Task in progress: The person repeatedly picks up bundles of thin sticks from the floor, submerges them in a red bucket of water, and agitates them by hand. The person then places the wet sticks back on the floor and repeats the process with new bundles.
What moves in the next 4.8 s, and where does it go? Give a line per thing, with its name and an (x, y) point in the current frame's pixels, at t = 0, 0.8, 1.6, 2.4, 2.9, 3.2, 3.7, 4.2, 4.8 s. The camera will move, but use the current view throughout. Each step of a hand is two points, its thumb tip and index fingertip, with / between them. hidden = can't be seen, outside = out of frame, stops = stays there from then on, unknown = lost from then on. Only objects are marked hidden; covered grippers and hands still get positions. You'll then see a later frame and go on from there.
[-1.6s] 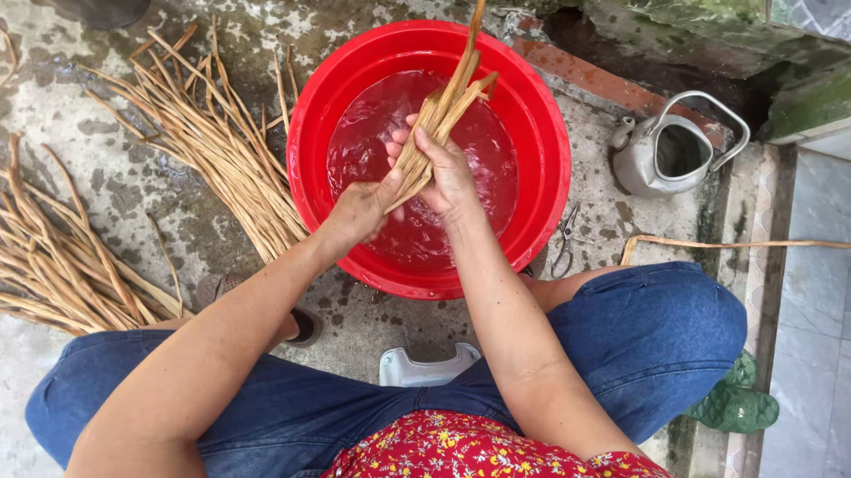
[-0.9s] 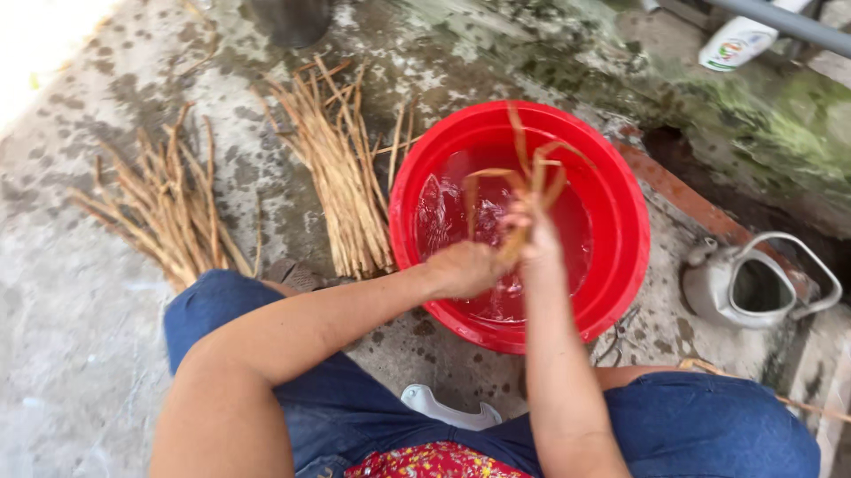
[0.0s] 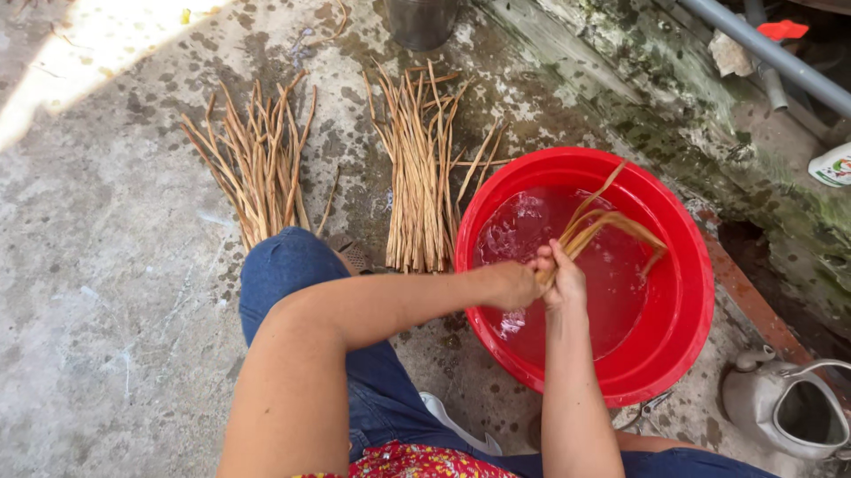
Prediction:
bundle of thin tan sticks: (580, 236) (564, 257) (543, 257) (524, 110) (224, 108) (263, 205) hidden hidden hidden
left hand: (530, 288)/(530, 279) (490, 232)/(496, 227) (487, 299)/(483, 296) (475, 87)/(467, 110) (234, 138)/(239, 155) (292, 274)/(278, 279) (314, 118)/(293, 117) (406, 237)/(387, 228) (417, 252)/(397, 251)
right hand: (556, 244)/(552, 244) (606, 342)/(594, 349) (535, 304)/(535, 309) (560, 276)/(552, 271) (526, 293)/(519, 287) (510, 305)/(504, 300) (485, 296)/(486, 296) (490, 298)/(490, 301) (485, 303)/(487, 306)

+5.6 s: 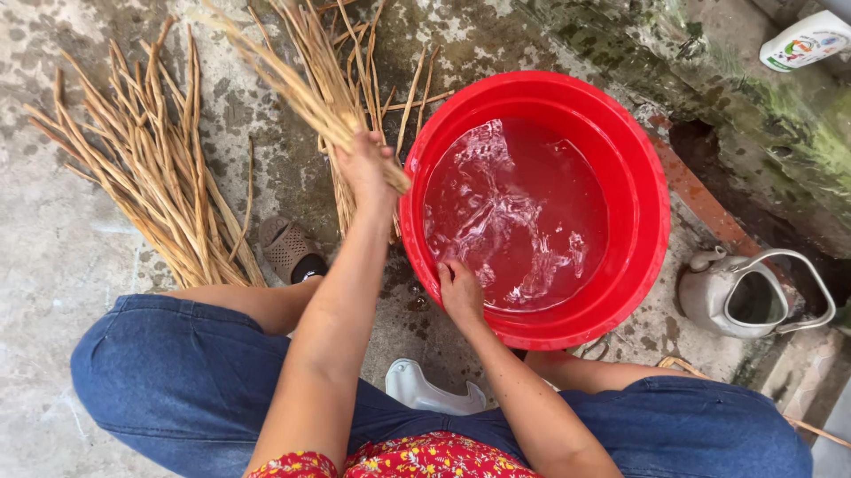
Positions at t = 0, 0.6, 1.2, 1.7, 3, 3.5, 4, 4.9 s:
bundle of thin tan sticks: (303, 96) (485, 162) (495, 210) (543, 272) (511, 129) (528, 208) (558, 172) (549, 227)
left hand: (363, 127)/(353, 120) (451, 227)/(443, 216) (496, 296)/(490, 293) (517, 285)/(506, 270) (471, 157)/(479, 140) (528, 270)/(520, 262) (485, 207)/(498, 184) (500, 232)/(514, 229)
right hand: (440, 263)/(442, 264) (470, 276)/(466, 272) (483, 263)/(483, 258) (584, 256)/(581, 247) (602, 221)/(587, 221) (546, 191)/(533, 188) (594, 238)/(579, 235) (601, 243)/(571, 239)

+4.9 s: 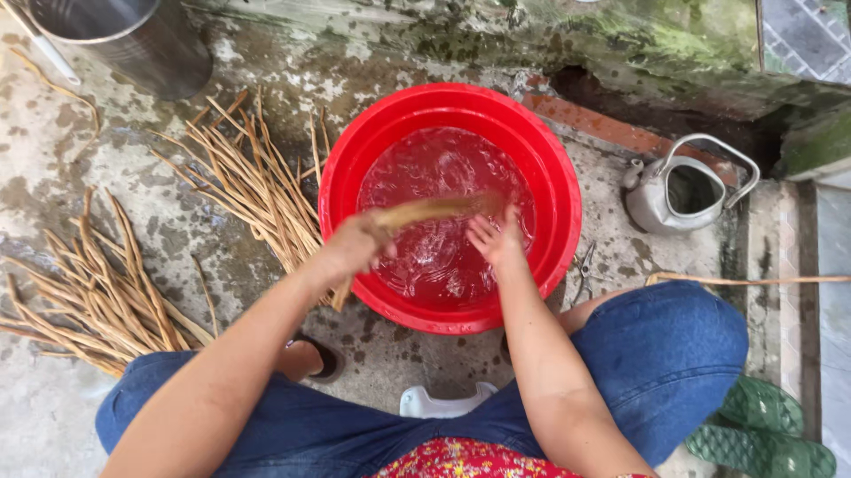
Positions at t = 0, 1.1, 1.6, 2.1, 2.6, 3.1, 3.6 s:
bundle of thin tan sticks: (425, 211) (372, 136) (399, 193) (448, 241) (430, 229) (414, 211) (438, 246)
left hand: (384, 235)/(400, 227) (403, 181)/(406, 166) (422, 245)/(426, 264) (397, 276)/(414, 260) (428, 286)/(411, 296) (366, 253)/(367, 234) (423, 301)/(407, 306)
right hand: (513, 199)/(494, 209) (440, 213)/(401, 209) (407, 216)/(395, 217) (489, 208)/(483, 206) (431, 219)/(424, 222) (501, 206)/(495, 210) (441, 225)/(431, 224)

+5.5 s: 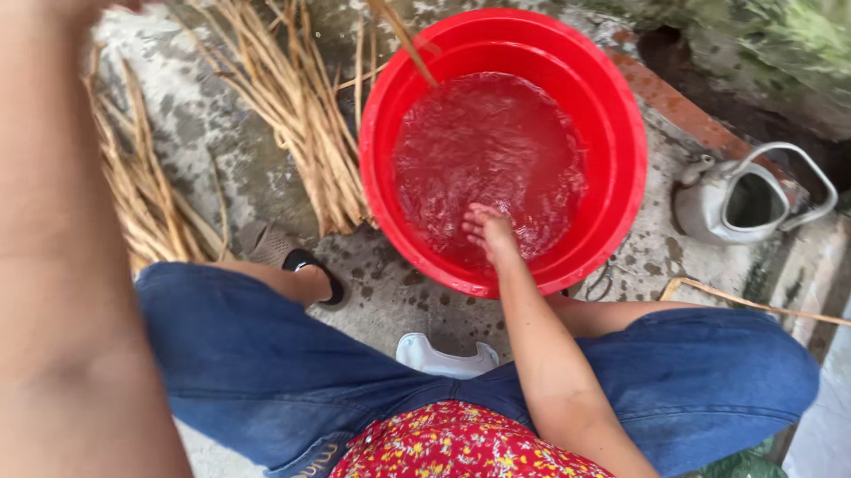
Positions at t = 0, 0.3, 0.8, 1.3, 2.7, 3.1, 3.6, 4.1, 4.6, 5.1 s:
bundle of thin tan sticks: hidden hidden hidden hidden (296, 131) (259, 105) (459, 124) (462, 112) (515, 217) (490, 173)
right hand: (479, 214)/(472, 208) (461, 226)/(453, 220) (435, 234)/(434, 230) (424, 235)/(428, 232) (417, 234)/(423, 234) (418, 231)/(422, 230) (493, 227)/(491, 219) (459, 217)/(476, 201) (520, 204)/(516, 197) (492, 165)/(485, 170)

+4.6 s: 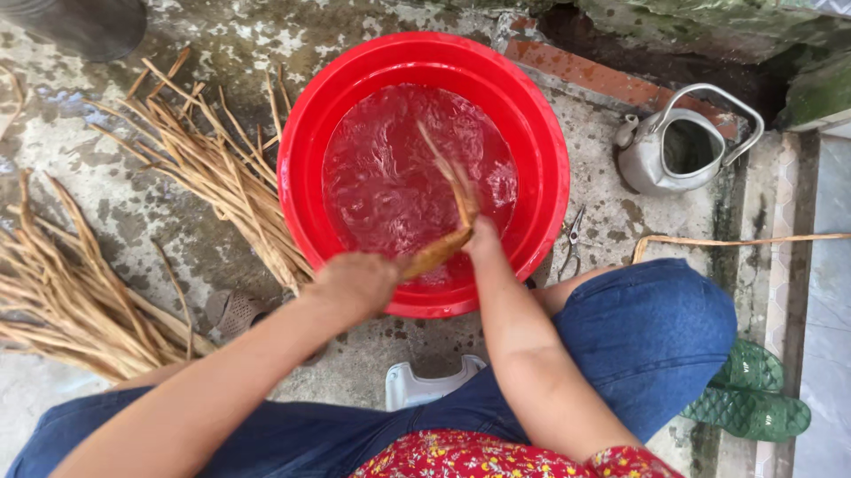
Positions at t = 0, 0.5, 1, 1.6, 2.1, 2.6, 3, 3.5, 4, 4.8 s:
bundle of thin tan sticks: (455, 228) (398, 204) (399, 233) (354, 178) (440, 241) (348, 180) (401, 221) (343, 207) (401, 181) (427, 204)
left hand: (376, 281)/(397, 259) (311, 248)/(342, 213) (292, 266)/(338, 231) (343, 264)/(334, 259) (361, 303)/(378, 271) (309, 228)/(305, 223) (394, 298)/(379, 290) (275, 280)/(283, 269) (372, 282)/(376, 244) (410, 294)/(390, 293)
right hand: (466, 210)/(460, 204) (411, 188)/(412, 193) (492, 203)/(492, 200) (338, 217)/(346, 191) (480, 198)/(473, 193) (399, 194)/(407, 188) (402, 208)/(398, 204) (495, 201)/(492, 200) (386, 212)/(381, 208) (427, 192)/(423, 194)

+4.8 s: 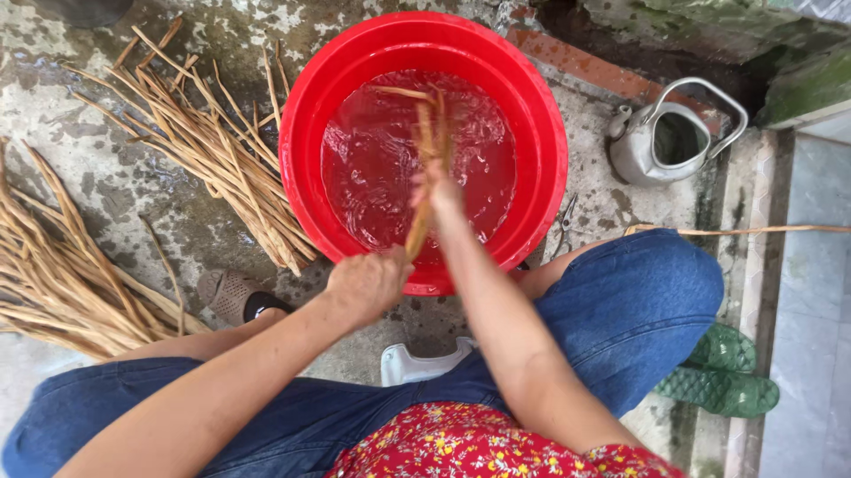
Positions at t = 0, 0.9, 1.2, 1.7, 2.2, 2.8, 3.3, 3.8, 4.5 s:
bundle of thin tan sticks: (429, 179) (430, 177) (387, 138) (454, 195) (430, 181) (432, 167) (454, 169) (465, 195) hidden
left hand: (410, 266)/(389, 265) (383, 242)/(394, 217) (353, 197)/(350, 200) (402, 264)/(397, 260) (408, 261)/(391, 262) (374, 209)/(371, 203) (407, 245)/(402, 242) (406, 229)/(399, 225) (69, 225)/(64, 247)
right hand: (430, 169)/(425, 171) (449, 158)/(437, 159) (344, 190)/(368, 161) (471, 156)/(453, 160) (430, 174)/(422, 177) (411, 212)/(414, 204) (426, 220)/(443, 215) (467, 185)/(464, 186) (459, 182)/(451, 188)

